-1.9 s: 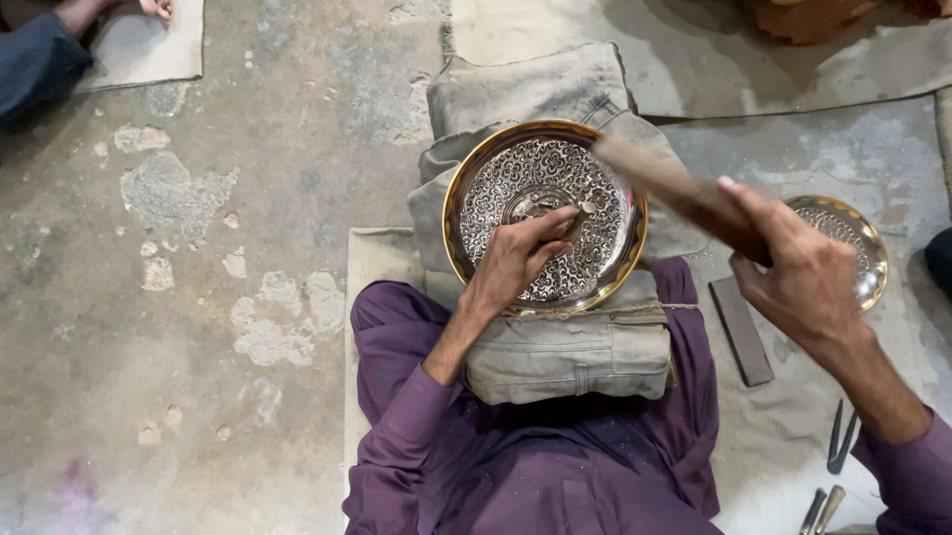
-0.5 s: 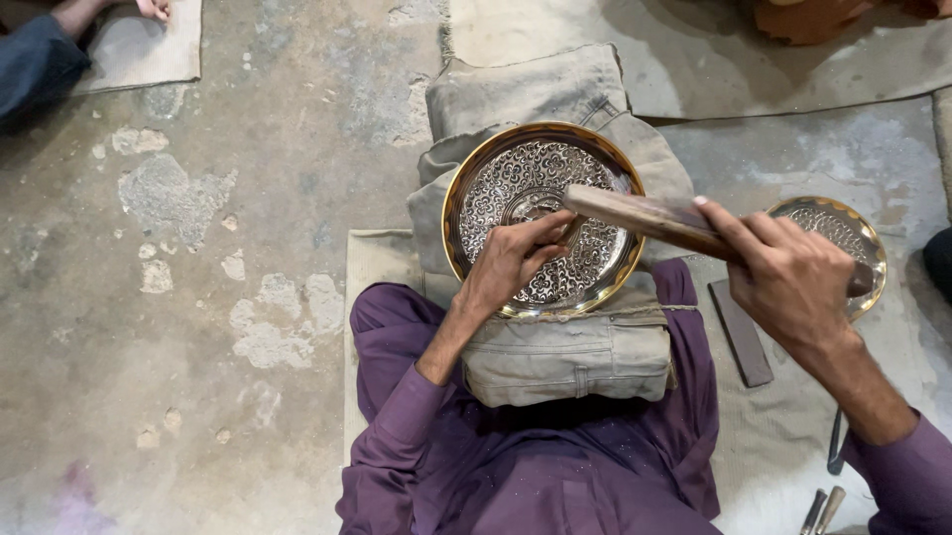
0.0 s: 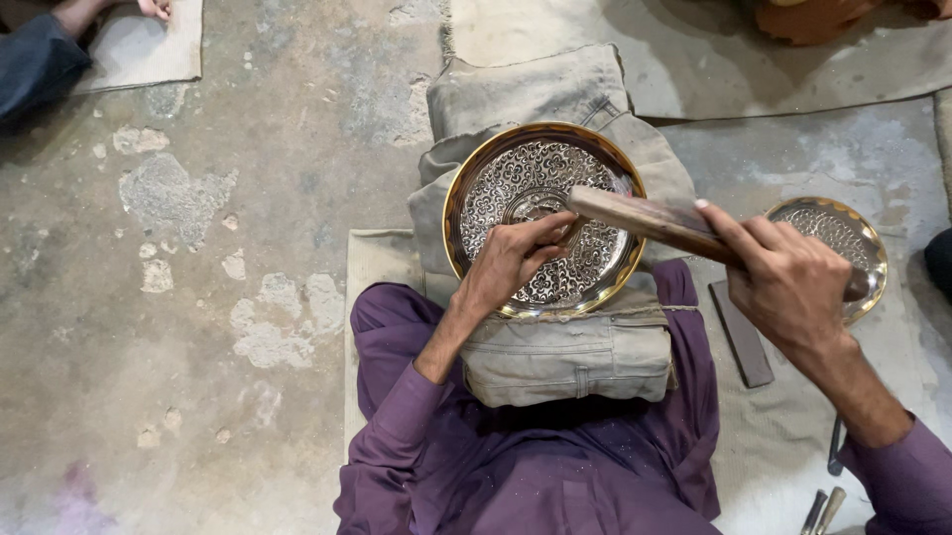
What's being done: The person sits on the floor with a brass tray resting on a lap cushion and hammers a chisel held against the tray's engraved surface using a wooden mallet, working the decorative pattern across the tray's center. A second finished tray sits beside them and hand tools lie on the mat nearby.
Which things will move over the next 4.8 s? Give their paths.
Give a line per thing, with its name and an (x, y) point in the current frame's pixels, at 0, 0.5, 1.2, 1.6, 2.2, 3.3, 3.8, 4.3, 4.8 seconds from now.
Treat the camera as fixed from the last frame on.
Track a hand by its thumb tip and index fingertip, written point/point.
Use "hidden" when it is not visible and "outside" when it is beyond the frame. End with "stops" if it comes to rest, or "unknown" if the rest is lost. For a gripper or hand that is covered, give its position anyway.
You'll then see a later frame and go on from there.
long wooden mallet stick: (699, 238) (696, 239) (685, 240) (695, 222) (697, 241) (676, 245) (677, 249) stops
left hand: (562, 250)/(574, 207) (562, 254)/(575, 213) (561, 256)/(576, 219) (559, 259)/(576, 218) (562, 260)/(578, 220) (557, 261)/(576, 221) (559, 262)/(579, 225) (556, 265)/(581, 226) (556, 267)/(583, 232)
right hand: (731, 250)/(707, 204) (727, 257)/(710, 209) (723, 267)/(715, 212) (724, 264)/(720, 214) (709, 262)/(714, 216) (700, 262)/(708, 226) (700, 265)/(707, 230) (704, 271)/(708, 237) (705, 273)/(708, 240)

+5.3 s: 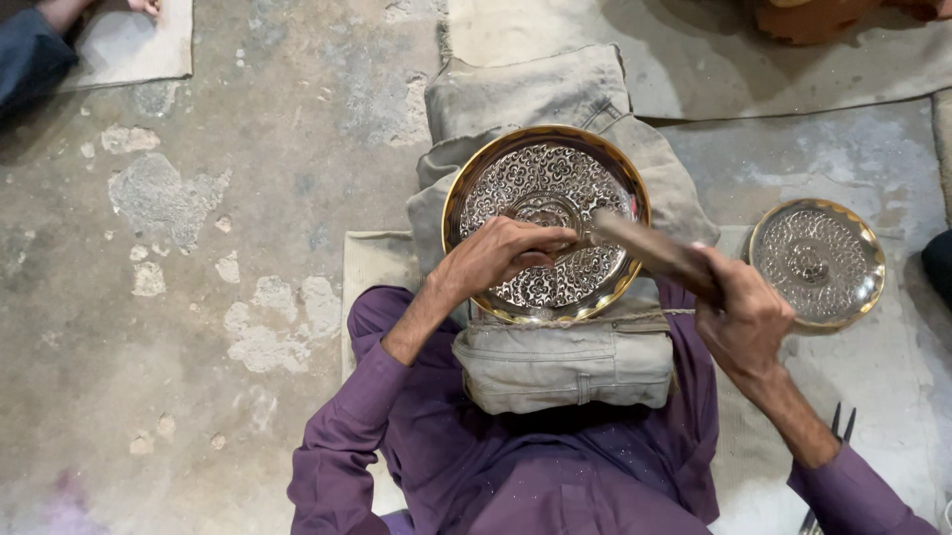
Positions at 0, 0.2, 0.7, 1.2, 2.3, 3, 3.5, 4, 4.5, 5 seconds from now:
long wooden mallet stick: (672, 260) (666, 259) (662, 263) (623, 206) (674, 188) (681, 196) (693, 200) (714, 220) stops
small metal chisel: (571, 248) (569, 247) (567, 248) (496, 213) (569, 221) (569, 221) (576, 219) (575, 223) stops
left hand: (553, 269)/(581, 231) (551, 269)/(580, 230) (547, 268)/(575, 232) (501, 241)/(491, 195) (565, 247)/(567, 208) stops
right hand: (699, 274)/(705, 245) (699, 283)/(695, 247) (690, 290)/(693, 254) (619, 258)/(636, 214) (674, 262)/(693, 204) (720, 241)/(708, 176) (743, 242)/(729, 181) (749, 226)/(708, 186) (746, 228)/(707, 191) (745, 231)/(715, 198)

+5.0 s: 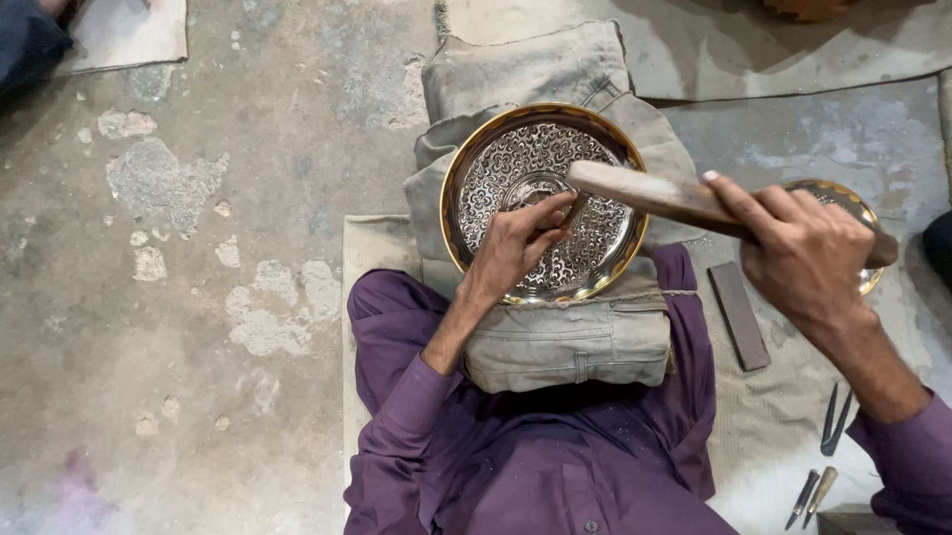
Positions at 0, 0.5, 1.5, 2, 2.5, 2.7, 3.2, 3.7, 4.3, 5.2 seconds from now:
long wooden mallet stick: (714, 210) (714, 211) (699, 213) (700, 216) (698, 219) (697, 228) (694, 229) (689, 230) (717, 219) (681, 238)
right hand: (746, 213)/(716, 180) (747, 215)/(717, 181) (736, 227)/(721, 192) (742, 233)/(727, 196) (740, 229)/(731, 201) (732, 234)/(721, 207) (729, 239)/(722, 214) (724, 245)/(717, 215) (722, 243)/(735, 212) (718, 246)/(715, 223)

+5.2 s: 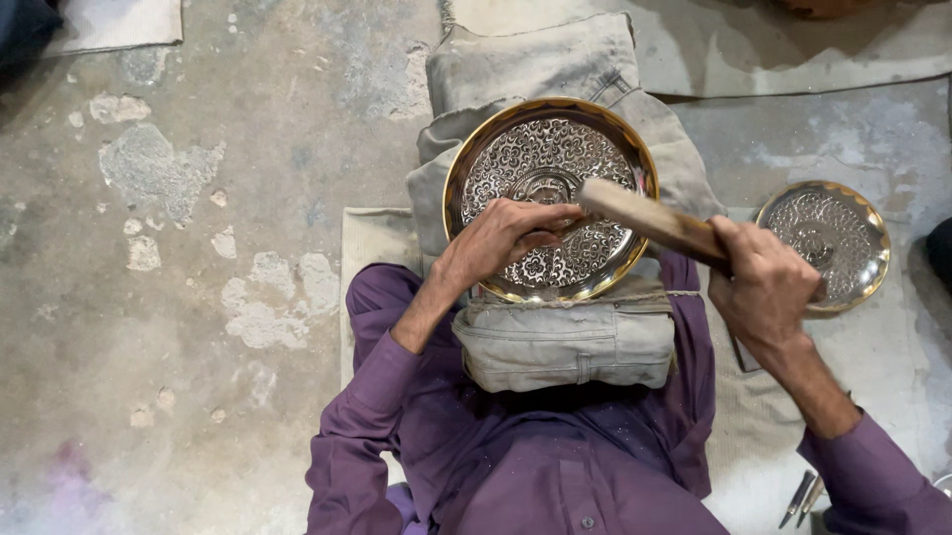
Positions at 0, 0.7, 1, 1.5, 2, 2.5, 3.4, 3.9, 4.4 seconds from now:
long wooden mallet stick: (684, 236) (678, 240) (680, 241) (681, 240) (678, 243) (676, 245) (690, 249) (684, 216) (652, 104)
small metal chisel: (579, 224) (577, 225) (580, 226) (583, 227) (582, 228) (582, 230) (582, 232) (539, 192) (515, 197)
left hand: (558, 245)/(581, 205) (559, 245)/(583, 206) (557, 246)/(584, 210) (557, 250)/(588, 211) (556, 250)/(585, 214) (554, 249)/(583, 215) (552, 247)/(584, 218) (527, 217)/(537, 178) (519, 227)/(518, 184)
right hand: (721, 245)/(719, 223) (713, 252)/(711, 227) (719, 254)/(714, 230) (719, 260)/(715, 232) (715, 257)/(714, 234) (708, 255)/(709, 235) (692, 266)/(701, 242) (660, 271)/(676, 240) (640, 173)/(666, 148)

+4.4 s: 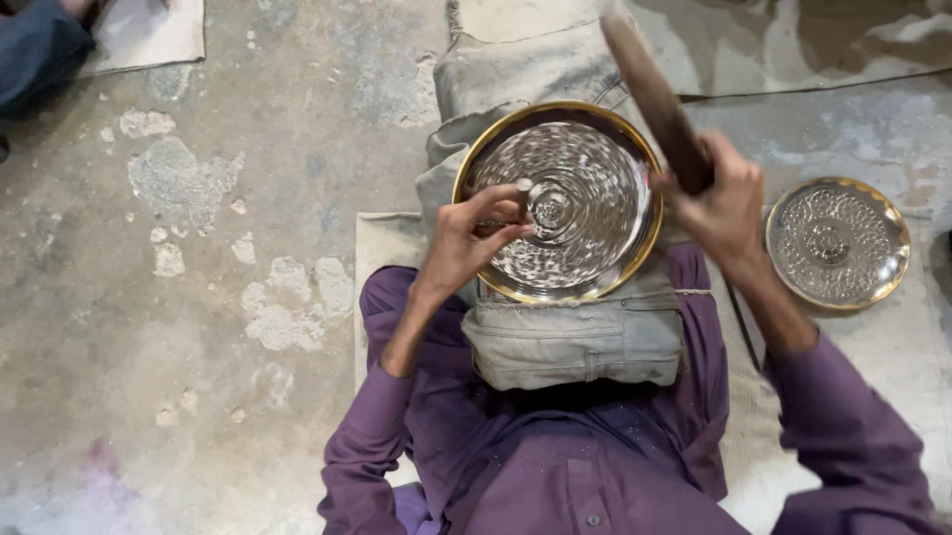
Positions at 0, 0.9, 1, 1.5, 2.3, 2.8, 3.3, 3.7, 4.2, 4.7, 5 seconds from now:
long wooden mallet stick: (659, 104) (697, 137) (718, 129) (724, 192) (724, 186) (723, 189) (720, 189) (720, 198) (715, 193) (716, 190) (722, 211)
small metal chisel: (524, 199) (580, 202) (579, 202) (580, 206) (584, 202) (586, 201) (586, 203) (589, 206) (590, 204) (591, 207) (586, 211)
left hand: (528, 229)/(526, 186) (580, 230)/(580, 188) (580, 228)/(578, 187) (579, 227)/(578, 185) (581, 228)/(581, 187) (579, 226)/(585, 186) (578, 230)/(586, 189) stops
right hand: (648, 173)/(674, 147) (699, 243)/(720, 193) (707, 232)/(735, 170) (749, 215)/(730, 158) (758, 216)/(740, 157) (764, 212)/(741, 158) (764, 214)/(742, 158) (757, 216)/(734, 168) (754, 220)/(735, 174) stops

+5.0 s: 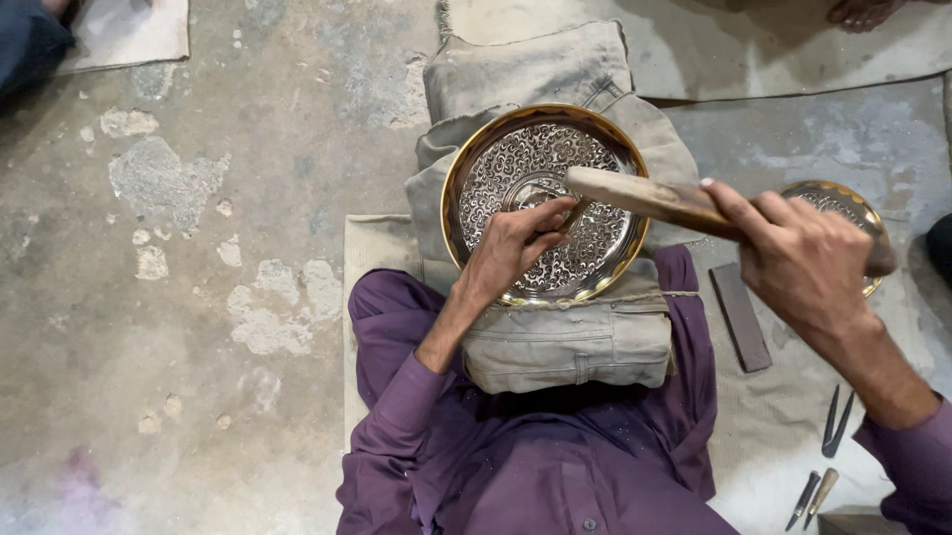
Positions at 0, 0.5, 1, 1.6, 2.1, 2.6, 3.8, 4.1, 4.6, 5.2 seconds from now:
long wooden mallet stick: (708, 214) (705, 222) (699, 221) (704, 216) (705, 215) (710, 215) (688, 235) (715, 226) (711, 233) (671, 247)
small metal chisel: (576, 214) (576, 217) (577, 218) (579, 219) (580, 221) (579, 222) (579, 224) (579, 227) (580, 227) (568, 234)
right hand: (742, 224)/(719, 182) (733, 233)/(715, 189) (731, 239)/(717, 192) (728, 243)/(730, 191) (726, 247)/(733, 196) (725, 246)/(736, 194) (714, 252)/(721, 219) (714, 253)/(726, 217) (703, 256)/(718, 221) (701, 255)/(702, 232)

